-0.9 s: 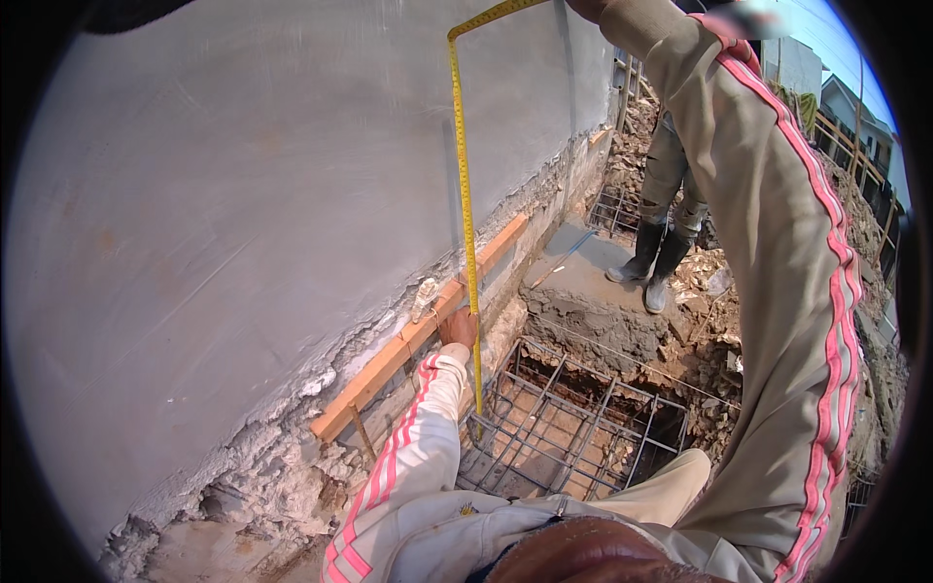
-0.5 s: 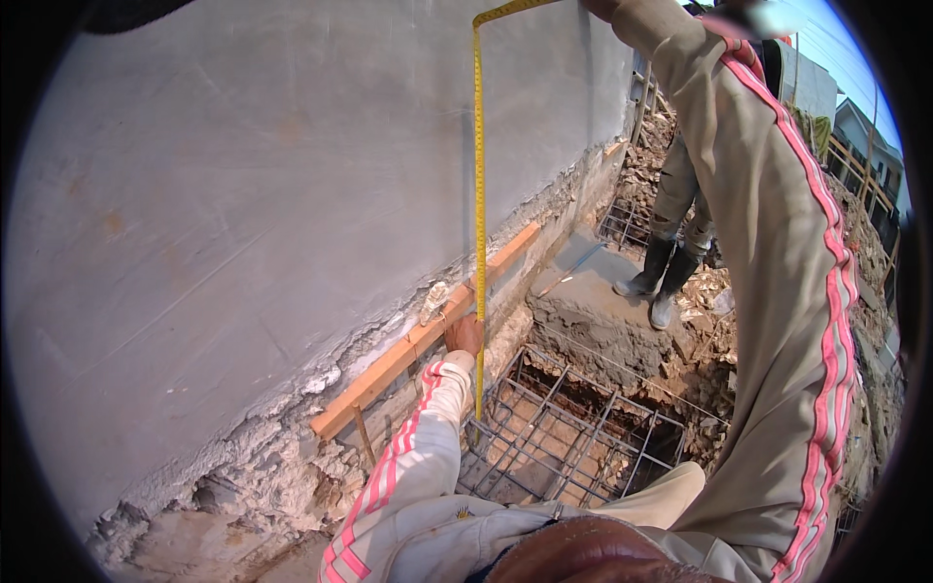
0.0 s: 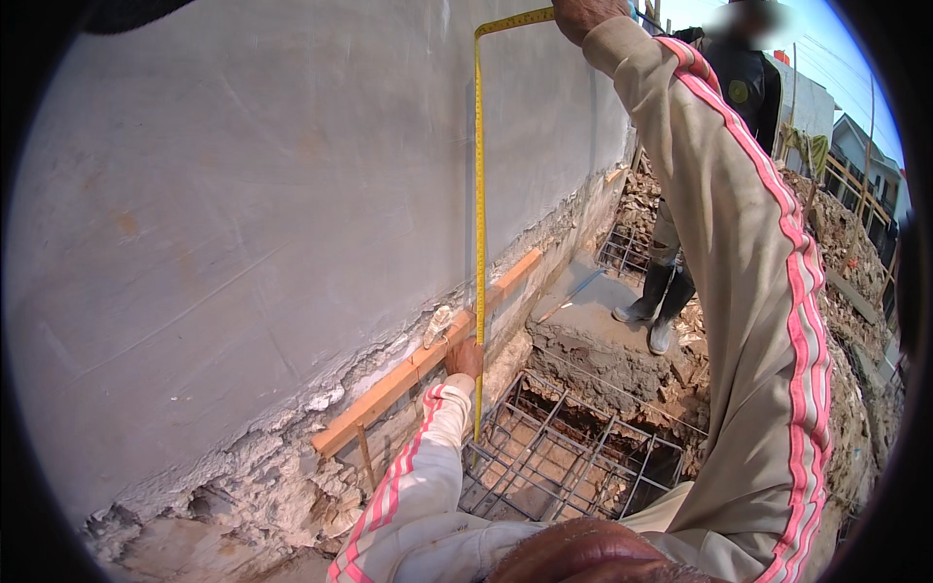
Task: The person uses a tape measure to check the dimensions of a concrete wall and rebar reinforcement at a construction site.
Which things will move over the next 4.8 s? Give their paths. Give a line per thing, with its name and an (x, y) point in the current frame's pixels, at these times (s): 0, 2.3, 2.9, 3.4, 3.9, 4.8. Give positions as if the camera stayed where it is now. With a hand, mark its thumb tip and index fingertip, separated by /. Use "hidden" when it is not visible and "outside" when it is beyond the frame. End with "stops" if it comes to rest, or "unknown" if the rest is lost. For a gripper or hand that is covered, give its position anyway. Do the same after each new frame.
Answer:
blue tape measure with yellow blade: (480, 197) (482, 380) (478, 383) (457, 320) (481, 220) (471, 302)
left hand: (480, 344)/(476, 346) (479, 349)/(474, 346) (477, 352)/(472, 350) (456, 354)/(451, 352) (481, 355)/(478, 354) (470, 359)/(466, 357)

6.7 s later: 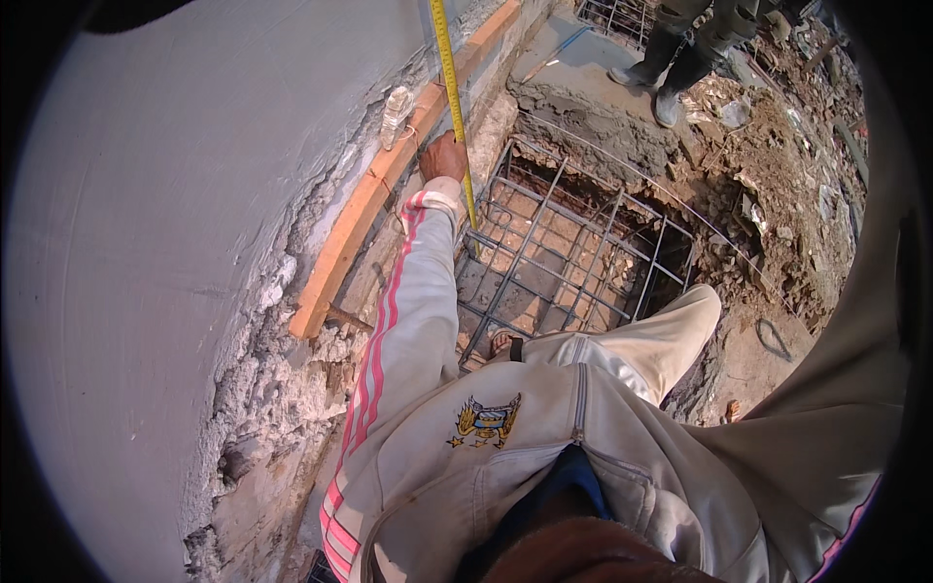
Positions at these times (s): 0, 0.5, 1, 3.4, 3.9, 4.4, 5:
blue tape measure with yellow blade: (455, 109) (462, 41) (466, 80) (704, 0) (838, 441) (838, 409) (693, 445)
left hand: (460, 141)/(453, 140) (473, 140)/(468, 141) (474, 144)/(469, 143) (722, 58)/(720, 40) (787, 128)/(790, 125) unknown

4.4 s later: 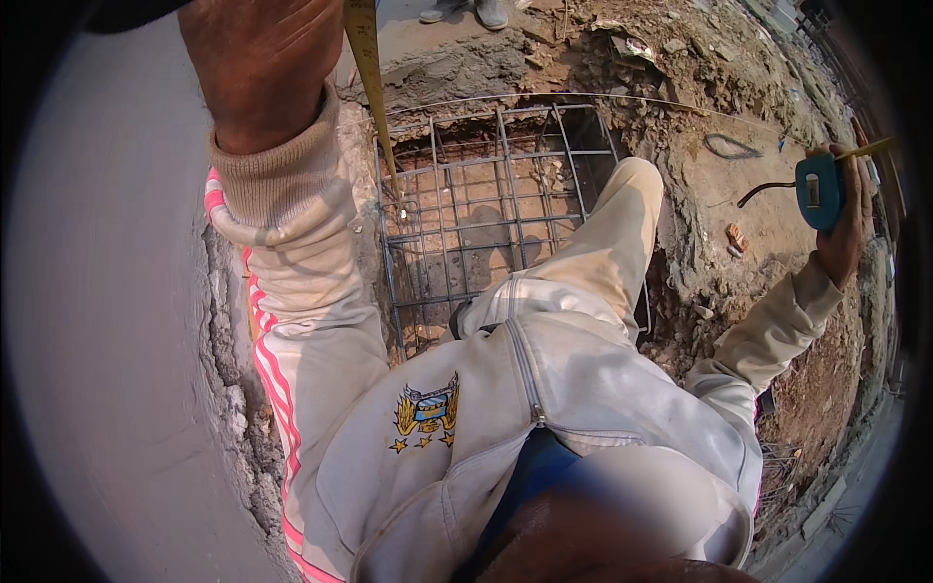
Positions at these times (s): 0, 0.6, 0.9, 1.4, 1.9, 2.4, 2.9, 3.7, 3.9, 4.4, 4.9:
blue tape measure with yellow blade: (819, 191) (672, 326) (665, 353) (699, 321) (730, 312) (770, 324) (741, 263) (753, 232) (738, 229) (666, 230) (607, 215)
right hand: (838, 183)/(836, 154) (649, 271)/(627, 276) (632, 310)/(609, 300) (679, 285)/(658, 274) (690, 282)/(677, 274) (748, 301)/(746, 283) (725, 242)/(714, 210) (784, 219)/(765, 192) (776, 221)/(754, 196) (695, 214)/(680, 195) (627, 180)/(610, 171)

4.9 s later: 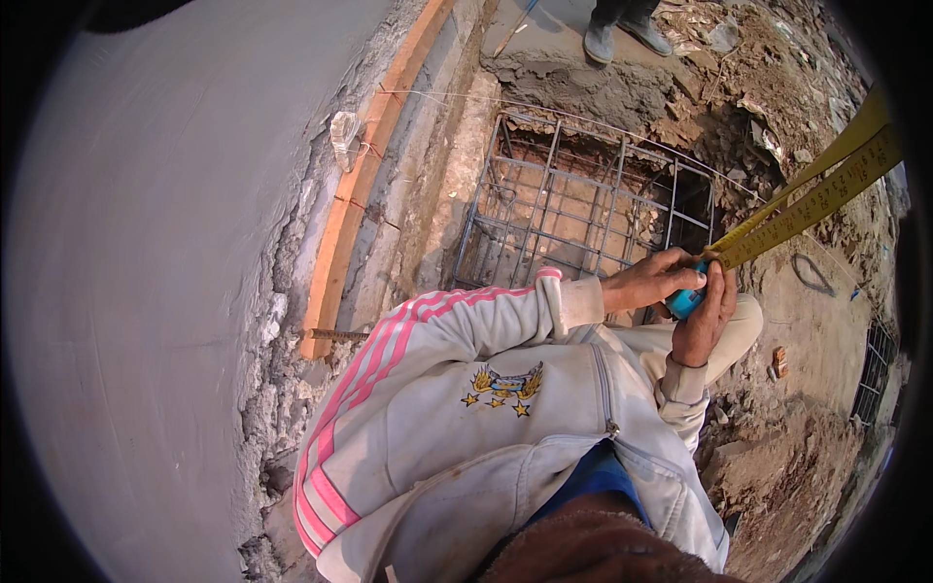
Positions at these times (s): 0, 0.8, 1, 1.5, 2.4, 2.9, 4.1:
blue tape measure with yellow blade: (688, 293) (617, 270) (611, 269) (621, 268) (698, 256) (708, 279) (602, 273)
left hand: (700, 279)/(698, 269) (628, 244)/(636, 260) (627, 248)/(632, 251) (629, 251)/(638, 258) (667, 212)/(668, 225) (691, 245)/(695, 250) (594, 263)/(599, 271)
right hand: (719, 271)/(708, 255) (650, 252)/(656, 251) (648, 253)/(652, 253) (652, 259)/(660, 253) (849, 209)/(856, 187) (788, 207)/(803, 175) (695, 271)/(705, 259)

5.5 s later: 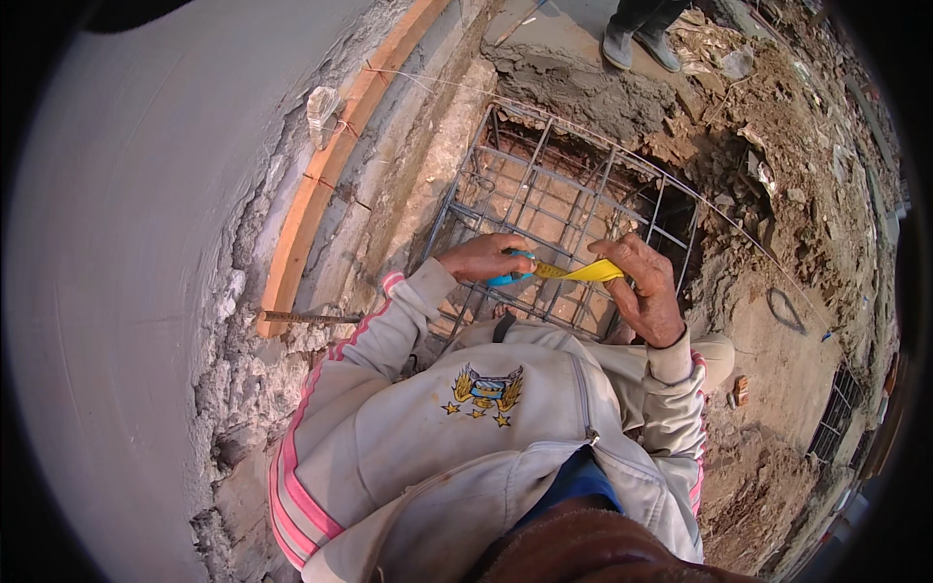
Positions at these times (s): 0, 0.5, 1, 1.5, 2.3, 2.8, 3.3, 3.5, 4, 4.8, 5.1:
blue tape measure with yellow blade: (509, 268) (505, 275) (499, 300) (473, 292) (479, 314) (485, 305) (474, 290) (460, 287) (474, 281) (470, 221) (482, 216)
left hand: (530, 267)/(523, 256) (529, 276)/(523, 267) (526, 300)/(524, 290) (493, 296)/(494, 281) (486, 322)/(491, 306) (491, 314)/(490, 297) (474, 300)/(481, 281) (462, 295)/(469, 274) (473, 292)/(477, 268) (478, 233)/(479, 202) (493, 231)/(499, 198)
right hand: (608, 278)/(597, 251) (589, 274)/(573, 253) (575, 286)/(557, 261) (572, 301)/(557, 275) (537, 345)/(555, 335) (538, 336)/(549, 318) (507, 324)/(506, 311) (519, 330)/(521, 320) (509, 333)/(511, 313) (537, 282)/(538, 285) (548, 280)/(551, 276)

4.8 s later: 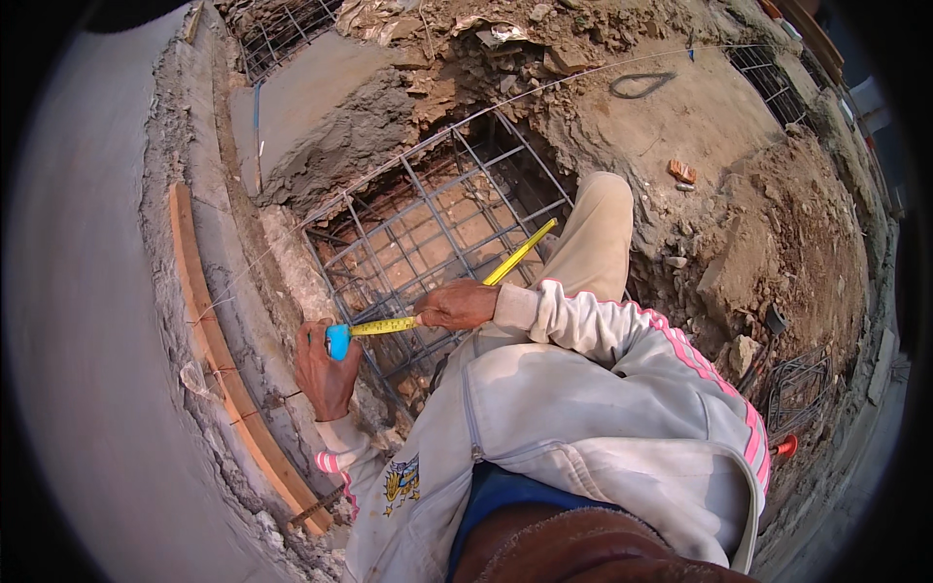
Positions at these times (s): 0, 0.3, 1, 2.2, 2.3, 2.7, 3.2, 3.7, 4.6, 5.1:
blue tape measure with yellow blade: (338, 343) (338, 333) (374, 311) (416, 315) (407, 320) (427, 317) (435, 312) (444, 321) (454, 340) (439, 290)
left hand: (350, 343)/(329, 326) (354, 333)/(330, 312) (388, 313)/(356, 294) (433, 322)/(411, 304) (425, 325)/(403, 309) (444, 323)/(425, 307) (452, 319)/(436, 301) (445, 303)/(449, 294) (450, 310)/(463, 314) (411, 285)/(422, 278)
right hand: (421, 324)/(430, 321) (427, 314)/(429, 307) (412, 291)/(418, 284) (475, 304)/(474, 297) (483, 305)/(483, 297) (477, 307)/(476, 300) (468, 308)/(468, 298) (454, 307)/(457, 287) (454, 316)/(464, 320) (432, 300)/(428, 274)

